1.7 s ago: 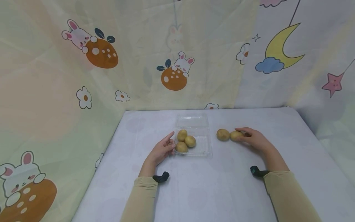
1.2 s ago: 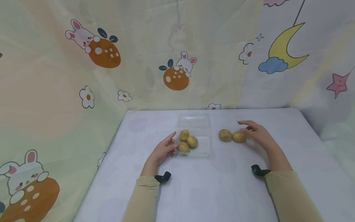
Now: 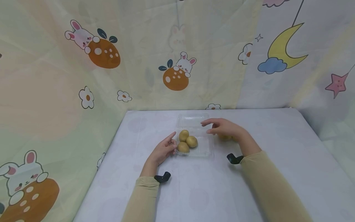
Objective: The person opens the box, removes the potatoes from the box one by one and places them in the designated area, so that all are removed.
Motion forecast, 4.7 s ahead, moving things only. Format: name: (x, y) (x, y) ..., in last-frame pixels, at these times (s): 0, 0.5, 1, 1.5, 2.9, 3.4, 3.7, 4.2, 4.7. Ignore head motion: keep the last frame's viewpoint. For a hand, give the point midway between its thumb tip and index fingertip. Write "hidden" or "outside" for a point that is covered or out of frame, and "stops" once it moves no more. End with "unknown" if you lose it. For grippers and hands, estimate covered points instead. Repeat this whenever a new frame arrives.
yellow potato: (192, 142) (192, 142) (192, 142) (192, 142) (191, 142) (191, 141) (193, 137) (198, 134) (210, 135)
right hand: (205, 129) (196, 134) (194, 139) (194, 141) (193, 142) (192, 141) (192, 137) (198, 134) (210, 135)

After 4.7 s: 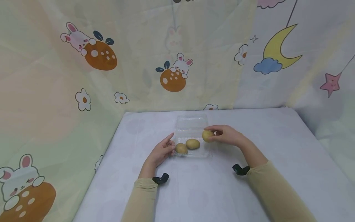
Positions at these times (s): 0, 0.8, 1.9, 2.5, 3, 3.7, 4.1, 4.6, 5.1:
yellow potato: (207, 136) (223, 143) (225, 146) stops
right hand: (207, 136) (224, 143) (225, 146) (226, 145) (226, 142) (214, 134) (203, 133) (193, 137) (189, 139)

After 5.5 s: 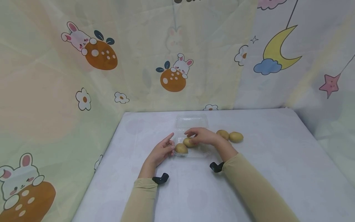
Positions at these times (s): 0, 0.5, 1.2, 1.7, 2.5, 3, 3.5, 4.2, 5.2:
yellow potato: (189, 142) (187, 141) (186, 141) (186, 141) (185, 140) (189, 134) (207, 134) (224, 136) (240, 148)
right hand: (188, 138) (187, 139) (185, 142) (185, 142) (184, 140) (187, 135) (205, 134) (224, 136) (240, 147)

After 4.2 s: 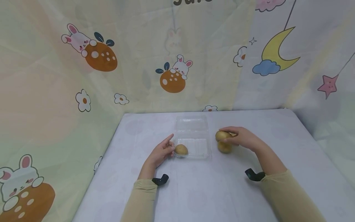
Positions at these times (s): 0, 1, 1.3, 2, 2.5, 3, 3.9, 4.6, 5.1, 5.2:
yellow potato: (223, 136) (241, 148) stops
right hand: (223, 136) (240, 147) (239, 148) (239, 149) (240, 149) (239, 146) (221, 139) (200, 138) (191, 138) (190, 139)

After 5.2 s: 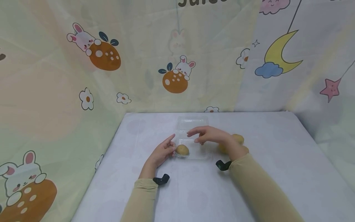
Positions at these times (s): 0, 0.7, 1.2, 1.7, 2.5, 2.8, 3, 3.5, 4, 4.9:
yellow potato: (183, 150) (183, 150) (183, 150) (183, 150) (182, 149) (182, 149) (182, 149) (184, 148) (191, 141) (224, 138)
right hand: (192, 139) (186, 141) (183, 145) (183, 148) (182, 150) (182, 150) (182, 150) (184, 148) (191, 141) (226, 136)

